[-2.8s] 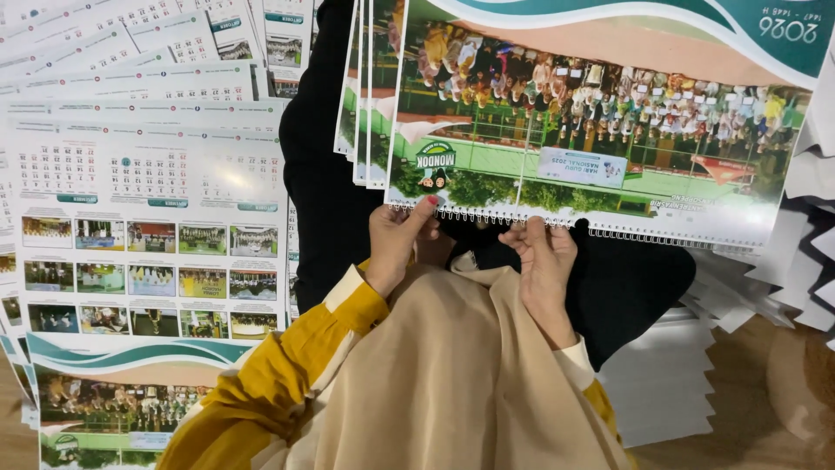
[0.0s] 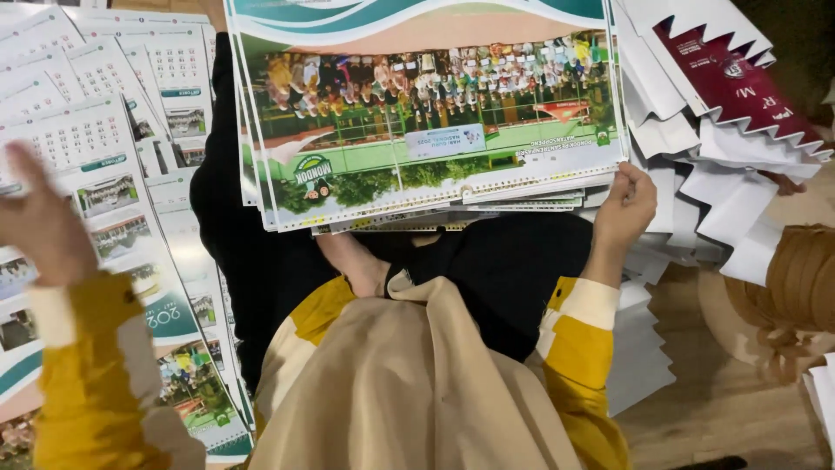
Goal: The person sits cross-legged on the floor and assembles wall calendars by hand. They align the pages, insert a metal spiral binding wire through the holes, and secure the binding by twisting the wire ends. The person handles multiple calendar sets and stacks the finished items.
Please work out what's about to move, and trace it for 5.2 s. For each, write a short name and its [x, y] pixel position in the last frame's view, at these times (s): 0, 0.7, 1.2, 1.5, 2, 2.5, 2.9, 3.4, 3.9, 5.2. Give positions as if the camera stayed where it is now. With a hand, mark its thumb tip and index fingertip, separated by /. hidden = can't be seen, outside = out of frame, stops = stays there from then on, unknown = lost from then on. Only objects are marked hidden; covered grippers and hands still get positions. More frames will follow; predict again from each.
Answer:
right hand: [626, 182]/[624, 168] [605, 181]/[637, 167] [595, 179]/[623, 171] [600, 173]/[630, 176] [595, 153]/[641, 153] [614, 158]/[622, 161] [617, 161]/[626, 161] [646, 153]/[649, 149] [569, 209]/[570, 206] [546, 211]/[539, 209]

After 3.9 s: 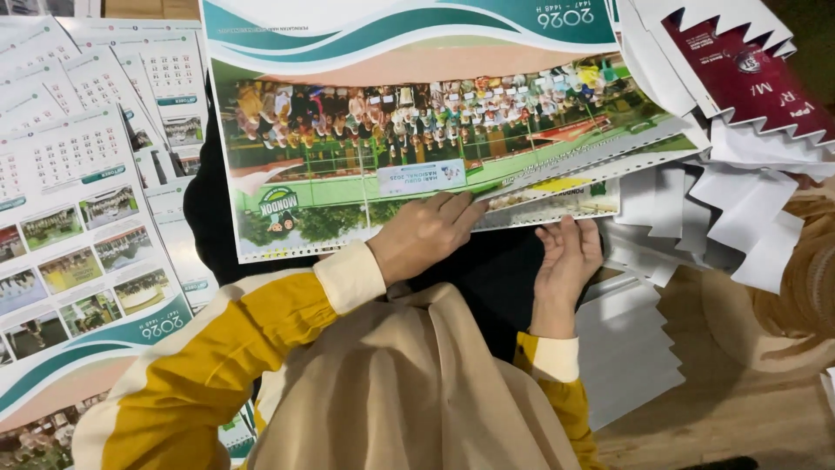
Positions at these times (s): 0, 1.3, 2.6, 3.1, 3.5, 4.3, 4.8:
hole-punched 2026 calendar page set: [417, 117] [413, 120] [415, 127] [401, 101] [422, 23] [434, 67] [344, 7]
left hand: [472, 222]/[482, 202] [483, 192]/[477, 191] [497, 220]/[501, 208] [501, 199]/[493, 196] [508, 224]/[542, 216] [491, 157]/[556, 127] outside
right hand: [569, 221]/[571, 216] [544, 223]/[537, 220] [525, 221]/[519, 225] [522, 216]/[514, 217] [518, 214]/[505, 217] [568, 230]/[545, 222] [562, 234]/[543, 228]

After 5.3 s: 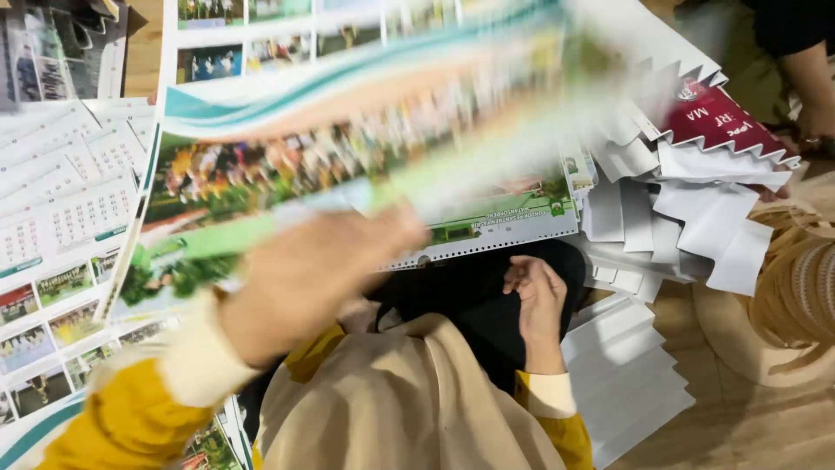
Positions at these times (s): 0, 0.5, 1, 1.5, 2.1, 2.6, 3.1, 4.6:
hole-punched 2026 calendar page set: [352, 111] [371, 177] [363, 161] [451, 23] [483, 30] [405, 174] [395, 198] hidden
left hand: [376, 232]/[404, 207] [333, 264]/[304, 210] [216, 202]/[199, 201] unknown
right hand: [535, 260]/[516, 263] [539, 234]/[537, 223] [525, 198]/[528, 191] [687, 39]/outside [577, 133]/[611, 126] [563, 193]/[580, 172] [543, 203]/[561, 174] [556, 382]/[561, 396]

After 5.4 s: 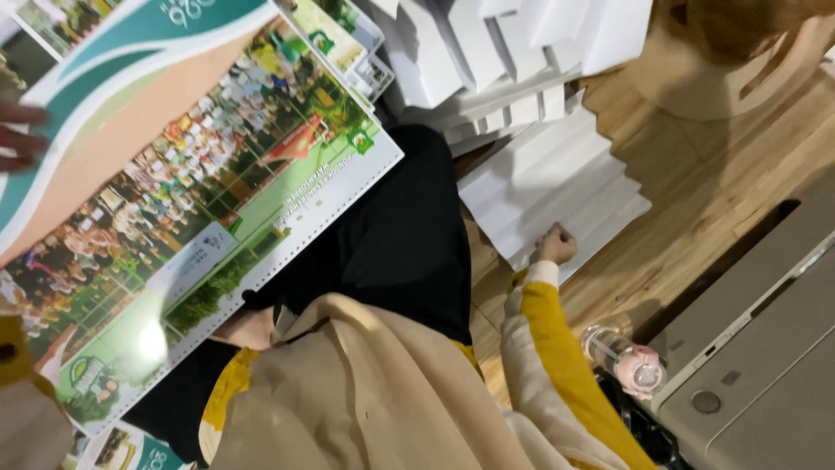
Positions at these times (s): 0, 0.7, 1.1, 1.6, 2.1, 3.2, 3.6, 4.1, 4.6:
hole-punched 2026 calendar page set: [170, 183] [90, 243] [90, 243] [90, 243] [90, 243] [90, 243] [90, 243] [90, 243] [101, 239]
white metal spiral binding wire: hidden [268, 296] [316, 276] [347, 234] [347, 229] [326, 310] [356, 246] [358, 223] [356, 220]
pleated white paper sheet: [555, 193] [513, 221] stops
left hand: [5, 88]/[44, 114] [257, 319]/[259, 287] [297, 309]/[302, 285] [318, 265]/[331, 255] [323, 257]/[334, 249] [319, 327]/[314, 311] [324, 272]/[339, 260] [329, 252]/[340, 245] [324, 249]/[338, 248]
right hand: [559, 224]/[557, 229] [330, 251]/[319, 248] [362, 237]/[362, 208] [407, 190]/[409, 182] [398, 183]/[405, 178] [397, 229]/[367, 254] [405, 201]/[393, 196] [409, 183]/[402, 174] [403, 173]/[407, 172]

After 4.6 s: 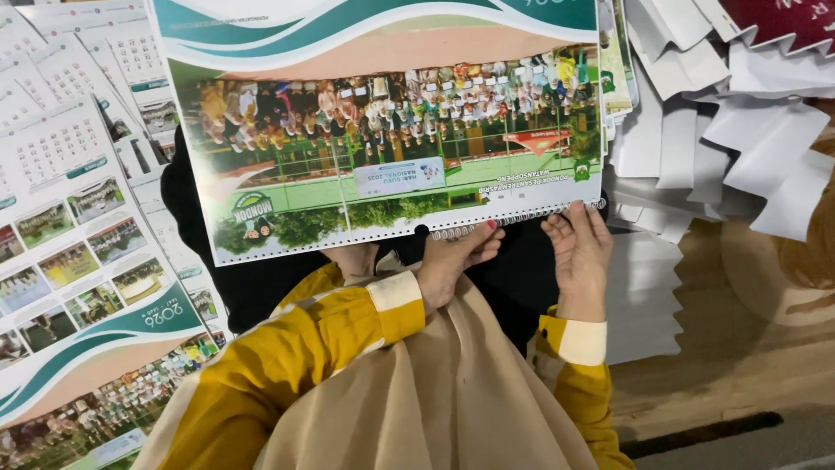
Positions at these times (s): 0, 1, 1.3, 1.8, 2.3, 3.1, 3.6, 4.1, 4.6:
hole-punched 2026 calendar page set: [389, 115] [389, 114] [387, 116] [385, 115] [384, 116] [386, 114] [391, 108] [424, 113] [414, 106]
white metal spiral binding wire: [518, 218] [518, 216] [517, 216] [510, 218] [511, 216] [512, 221] [520, 214] [545, 207] [543, 203]
left hand: [492, 227]/[491, 231] [481, 217]/[480, 223] [467, 223]/[464, 230] [467, 220]/[455, 236] [466, 218]/[446, 232] [471, 232]/[440, 239] [483, 218]/[457, 232] [493, 221]/[493, 226] [454, 207]/[448, 203]
right hand: [577, 205]/[576, 206] [577, 203]/[574, 203] [572, 203]/[572, 206] [564, 205]/[564, 210] [563, 202]/[564, 208] [560, 204]/[556, 208] [572, 203]/[572, 203] [633, 239]/[622, 237] [571, 350]/[573, 364]

